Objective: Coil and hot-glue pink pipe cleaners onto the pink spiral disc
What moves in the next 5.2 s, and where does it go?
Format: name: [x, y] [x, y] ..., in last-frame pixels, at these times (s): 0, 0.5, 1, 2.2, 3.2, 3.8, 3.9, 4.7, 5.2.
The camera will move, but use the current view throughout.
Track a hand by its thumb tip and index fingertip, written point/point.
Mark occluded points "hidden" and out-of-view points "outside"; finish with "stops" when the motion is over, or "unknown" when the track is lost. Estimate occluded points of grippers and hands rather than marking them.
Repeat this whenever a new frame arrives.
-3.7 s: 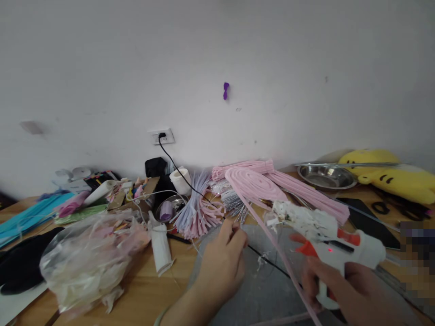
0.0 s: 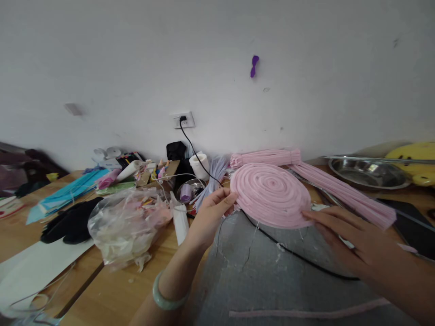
pink spiral pipe-cleaner disc: [271, 193] [269, 193] [269, 192] [261, 192] [243, 214] [236, 214] [235, 214] [236, 214] [239, 217]
left hand: [239, 193]/[237, 200] [232, 185]/[236, 196] [241, 192]/[232, 210] [234, 193]/[221, 210] [258, 247]/[270, 218] [261, 239]/[269, 211] [261, 239]/[269, 211] [262, 239]/[269, 211] [269, 251]/[276, 216]
right hand: [320, 229]/[299, 214] [319, 228]/[298, 212] [318, 227]/[298, 213] [316, 205]/[297, 201] [285, 229]/[290, 240] [294, 225]/[277, 229] [293, 218]/[280, 224] [283, 207]/[288, 196] [280, 205]/[282, 222]

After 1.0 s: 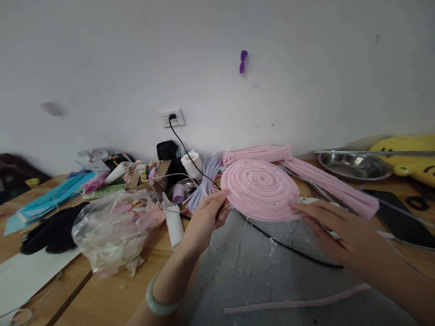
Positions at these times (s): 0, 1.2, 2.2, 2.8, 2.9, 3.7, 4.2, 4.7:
pink spiral pipe-cleaner disc: [260, 188] [253, 189] [234, 212] [227, 212] [227, 212] [228, 212] [231, 215] [216, 238]
left hand: [231, 189]/[224, 208] [226, 191]/[213, 209] [249, 244]/[260, 214] [252, 235]/[260, 207] [252, 236]/[260, 207] [253, 235]/[260, 207] [260, 247]/[267, 212] [248, 268]/[249, 221]
right hand: [308, 220]/[289, 207] [306, 198]/[288, 196] [276, 224]/[281, 235] [284, 219]/[269, 225] [283, 213]/[272, 219] [273, 203]/[278, 191] [270, 201]/[273, 217] [249, 208]/[257, 228]

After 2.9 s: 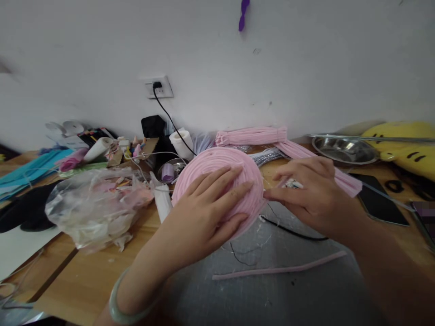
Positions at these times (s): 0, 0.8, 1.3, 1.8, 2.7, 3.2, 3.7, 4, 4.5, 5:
pink spiral pipe-cleaner disc: [217, 190] [219, 190] [222, 192] [205, 215] [207, 214] [206, 214] [206, 214] [201, 226] [201, 236] [201, 239]
left hand: [243, 213]/[253, 185] [245, 212]/[253, 185] [251, 224]/[260, 190] [237, 243]/[241, 198] [241, 241]/[251, 188] [243, 237]/[251, 186] [240, 242]/[249, 189] [234, 233]/[229, 177] [231, 238]/[231, 181] [228, 238]/[229, 181]
right hand: [276, 191]/[264, 197] [267, 180]/[273, 170] [264, 179]/[266, 195] [243, 184]/[249, 205] [232, 171]/[243, 192] [233, 169]/[232, 174] [234, 167]/[231, 169] [228, 175]/[223, 171] [229, 176]/[228, 173] [228, 182]/[222, 184]

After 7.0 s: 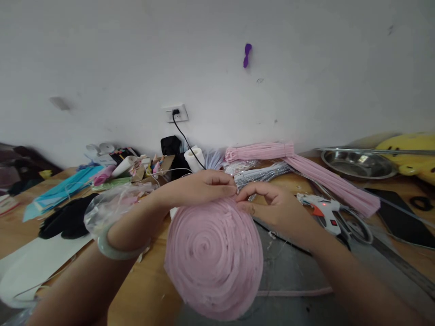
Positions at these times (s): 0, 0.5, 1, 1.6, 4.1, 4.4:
pink spiral pipe-cleaner disc: [213, 256] [221, 219] [232, 211] [235, 218] [252, 185] [261, 183]
left hand: [240, 191]/[232, 203] [181, 168]/[191, 168] [246, 230]/[253, 195] [252, 242]/[260, 207] [256, 223]/[268, 200] [237, 212]/[243, 183]
right hand: [239, 206]/[237, 205] [250, 188]/[251, 187] [264, 209]/[265, 209] [271, 217]/[276, 224] [275, 199]/[277, 212] [288, 188]/[297, 207]

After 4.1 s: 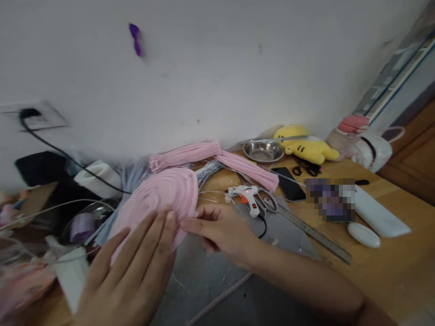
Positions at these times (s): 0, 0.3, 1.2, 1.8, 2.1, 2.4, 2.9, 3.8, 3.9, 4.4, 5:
pink spiral pipe-cleaner disc: [155, 210] [159, 209] [151, 225] [154, 223] [145, 231] [135, 242] [130, 249] [129, 249] [130, 249] [147, 238] [159, 203]
left hand: [173, 251]/[177, 221] [123, 264]/[132, 218] [144, 275]/[144, 262] [151, 269]/[154, 257] [139, 271]/[153, 255] [140, 284]/[162, 252] [145, 284]/[167, 243] [146, 304]/[170, 247] [148, 307]/[171, 248] [65, 325]/[103, 275] [136, 244]/[153, 230]
right hand: [177, 222]/[191, 231] [189, 205]/[206, 219] [192, 203]/[202, 217] [195, 198]/[207, 215] [191, 207]/[202, 227] [183, 218]/[198, 234] [177, 227]/[195, 238] [176, 228]/[191, 249] [175, 229]/[192, 250] [203, 206]/[228, 230] [212, 189]/[217, 197]

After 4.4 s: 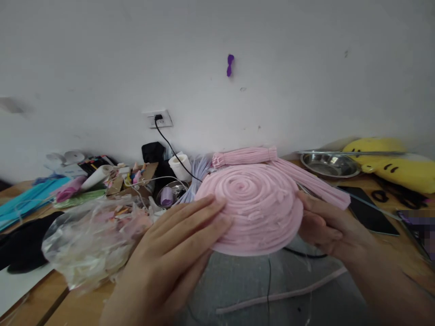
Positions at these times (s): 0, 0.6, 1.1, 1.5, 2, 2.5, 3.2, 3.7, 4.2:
pink spiral pipe-cleaner disc: [248, 206] [245, 187] [256, 192] [256, 195] [249, 187] [252, 190] stops
white and orange hot glue gun: [296, 201] [296, 201] [296, 201] [309, 208] [371, 204] [338, 244] [338, 246] [339, 247] [330, 200]
left hand: [204, 242]/[228, 220] [232, 211]/[246, 204] [235, 219]/[245, 225] [233, 223]/[244, 230] [225, 212]/[236, 218] [228, 216]/[239, 222] [230, 219]/[240, 225] [229, 218]/[239, 224] [237, 218]/[241, 225]
right hand: [294, 195]/[313, 224] [291, 185]/[289, 195] unknown

